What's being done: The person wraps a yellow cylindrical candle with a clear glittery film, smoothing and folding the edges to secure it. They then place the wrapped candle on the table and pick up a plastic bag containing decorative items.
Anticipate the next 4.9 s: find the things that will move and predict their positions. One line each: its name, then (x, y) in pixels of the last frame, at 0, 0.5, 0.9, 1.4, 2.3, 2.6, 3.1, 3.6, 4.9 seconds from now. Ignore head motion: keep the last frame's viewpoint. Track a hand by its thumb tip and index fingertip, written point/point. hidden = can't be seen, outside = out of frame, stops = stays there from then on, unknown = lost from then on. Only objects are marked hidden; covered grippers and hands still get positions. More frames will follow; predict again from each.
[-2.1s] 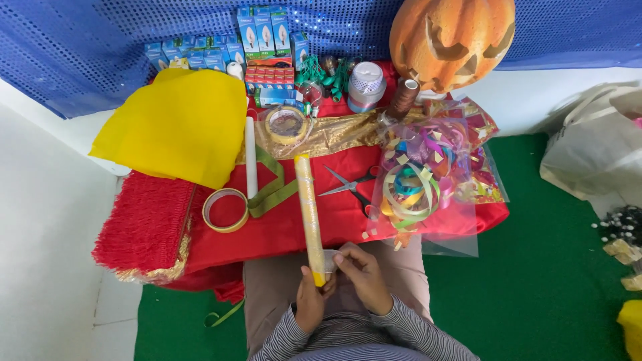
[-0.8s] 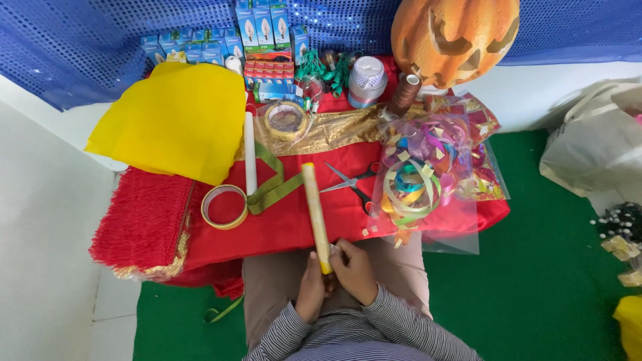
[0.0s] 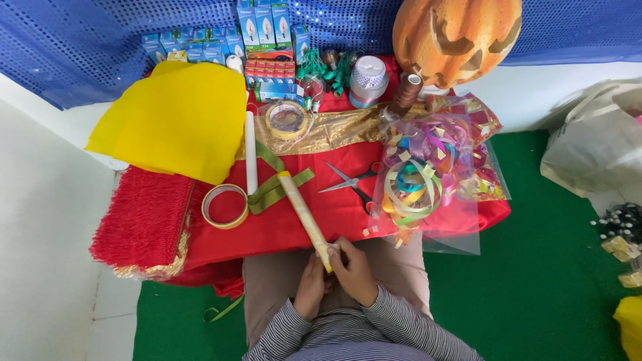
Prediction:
yellow candle wrapped in glittery film: (306, 222) (306, 230) (304, 232) (303, 236) (299, 244) (302, 242) (298, 246) (310, 253) (329, 279)
left hand: (318, 250)/(334, 252) (313, 248)/(321, 259) (319, 252)/(327, 246) (318, 255)/(327, 247) (318, 259)/(329, 250) (323, 261)/(334, 253) (318, 264)/(330, 254) (335, 273)/(338, 263) (349, 265)/(351, 266)
right hand: (330, 250)/(335, 259) (334, 264)/(338, 270) (334, 262)/(337, 271) (337, 262)/(340, 269) (340, 259)/(345, 269) (342, 263)/(348, 272) (338, 266)/(331, 259) (353, 260)/(350, 252) (364, 263)/(358, 264)

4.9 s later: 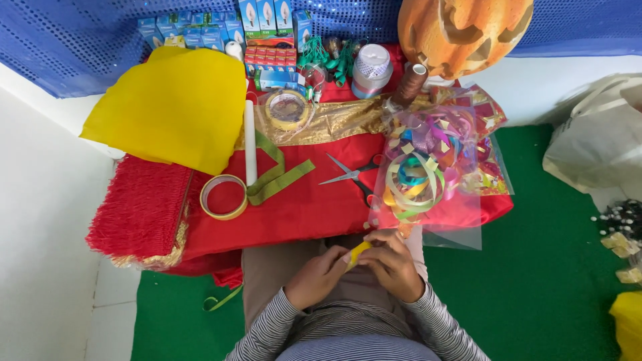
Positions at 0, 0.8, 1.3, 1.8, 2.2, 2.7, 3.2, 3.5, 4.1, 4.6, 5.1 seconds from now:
left hand: (349, 258)/(351, 258) (351, 257)/(348, 255) (348, 257)/(347, 274) (350, 256)/(355, 245) (351, 260)/(347, 268) (353, 262)/(346, 267) (348, 257)/(347, 271) (349, 257)/(345, 271) (353, 264)/(341, 272) (352, 261)/(338, 275) (351, 260)/(340, 261)
right hand: (364, 256)/(358, 256) (360, 252)/(358, 253) (357, 253)/(355, 255) (368, 269)/(366, 271) (358, 254)/(357, 253) (352, 250)/(352, 251) (374, 239)/(370, 228) (362, 256)/(362, 228) (360, 251)/(356, 240) (360, 250)/(354, 240) (360, 258)/(355, 231)

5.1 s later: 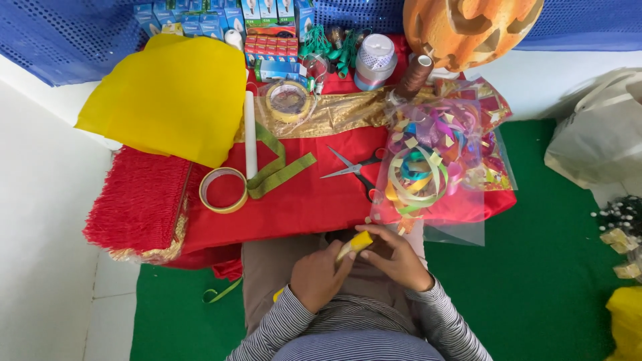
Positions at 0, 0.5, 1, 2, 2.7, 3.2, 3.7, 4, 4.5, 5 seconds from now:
yellow candle wrapped in glittery film: (322, 267) (323, 266) (322, 267) (306, 264) stops
left hand: (353, 255)/(342, 256) (355, 256)/(343, 254) (351, 255)/(342, 257) (324, 247)/(323, 241) (327, 248)/(325, 249) stops
right hand: (362, 253)/(357, 226) (363, 250)/(360, 230) (361, 249)/(357, 228) (373, 239)/(369, 221) (384, 221)/(379, 206) (383, 219)/(383, 211) (377, 219)/(374, 211) (374, 220)/(374, 216) (375, 222)/(377, 218) (379, 234)/(381, 229)

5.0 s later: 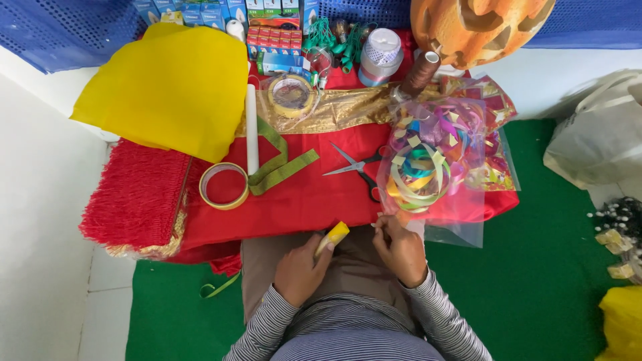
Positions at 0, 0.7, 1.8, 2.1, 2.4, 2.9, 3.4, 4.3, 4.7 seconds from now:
yellow candle wrapped in glittery film: (309, 263) (308, 266) (309, 274) (310, 274) (310, 274) (309, 275) stops
small piece of tape: (374, 225) (355, 248) (358, 241) (364, 239) (360, 242) (363, 239) hidden hidden hidden
left hand: (330, 247)/(325, 246) (338, 252)/(328, 248) (343, 258)/(331, 255) (344, 258)/(330, 260) (343, 259)/(330, 260) (344, 260)/(330, 256) (345, 262)/(331, 260) (344, 263)/(331, 262) (343, 262)/(330, 248)
right hand: (380, 232)/(381, 227) (356, 249)/(356, 248) (357, 243)/(360, 238) (364, 238)/(364, 236) (360, 244)/(361, 237) (364, 239)/(370, 233) (356, 250)/(344, 228) (352, 254)/(340, 234) (349, 253)/(338, 233)

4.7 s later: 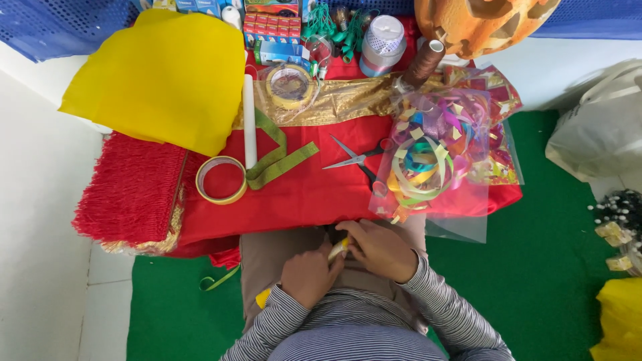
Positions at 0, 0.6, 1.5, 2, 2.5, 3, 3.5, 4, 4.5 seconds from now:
yellow candle wrapped in glittery film: (306, 271) (307, 266) (311, 267) (313, 266) (317, 253) (314, 246) (313, 236) (320, 218) (309, 217)
left hand: (344, 255)/(331, 241) (344, 253)/(327, 251) (346, 256)/(332, 252) (347, 258)/(332, 254) (312, 225)/(335, 240) (300, 202)/(323, 225) (283, 199)/(323, 195) (324, 222)/(318, 209) (311, 220)/(306, 197)
right hand: (350, 247)/(339, 226) (355, 238)/(350, 229) (352, 241)/(350, 235) (351, 246)/(351, 236) (363, 249)/(351, 231) (339, 307)/(327, 295) (337, 295)/(324, 269) (334, 275)/(346, 263) (333, 279)/(336, 251)

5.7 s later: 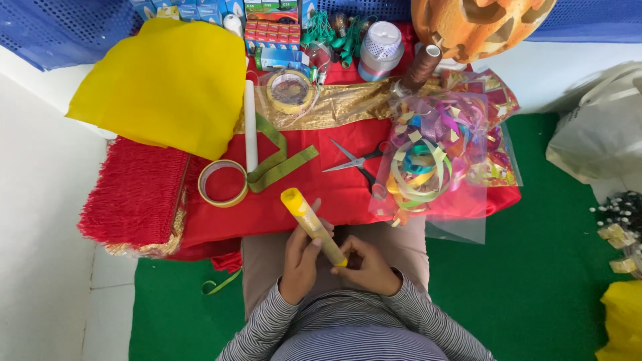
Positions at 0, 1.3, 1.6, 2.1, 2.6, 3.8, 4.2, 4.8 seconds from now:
yellow candle wrapped in glittery film: (317, 231) (310, 249) (317, 259) (328, 271) (333, 267) (332, 269) stops
left hand: (319, 236)/(318, 204) (295, 234)/(317, 233) (307, 225)/(330, 244) (332, 235)/(344, 261) (332, 233)/(350, 226) (341, 235)/(350, 251) (350, 239)/(357, 251) (349, 240)/(356, 255)
right hand: (330, 272)/(340, 258) (330, 298)/(327, 268) (348, 239)/(345, 218) (352, 230)/(347, 223) (348, 229)/(348, 225) (343, 232)/(336, 206) (341, 222)/(344, 227) (342, 226)/(343, 227)

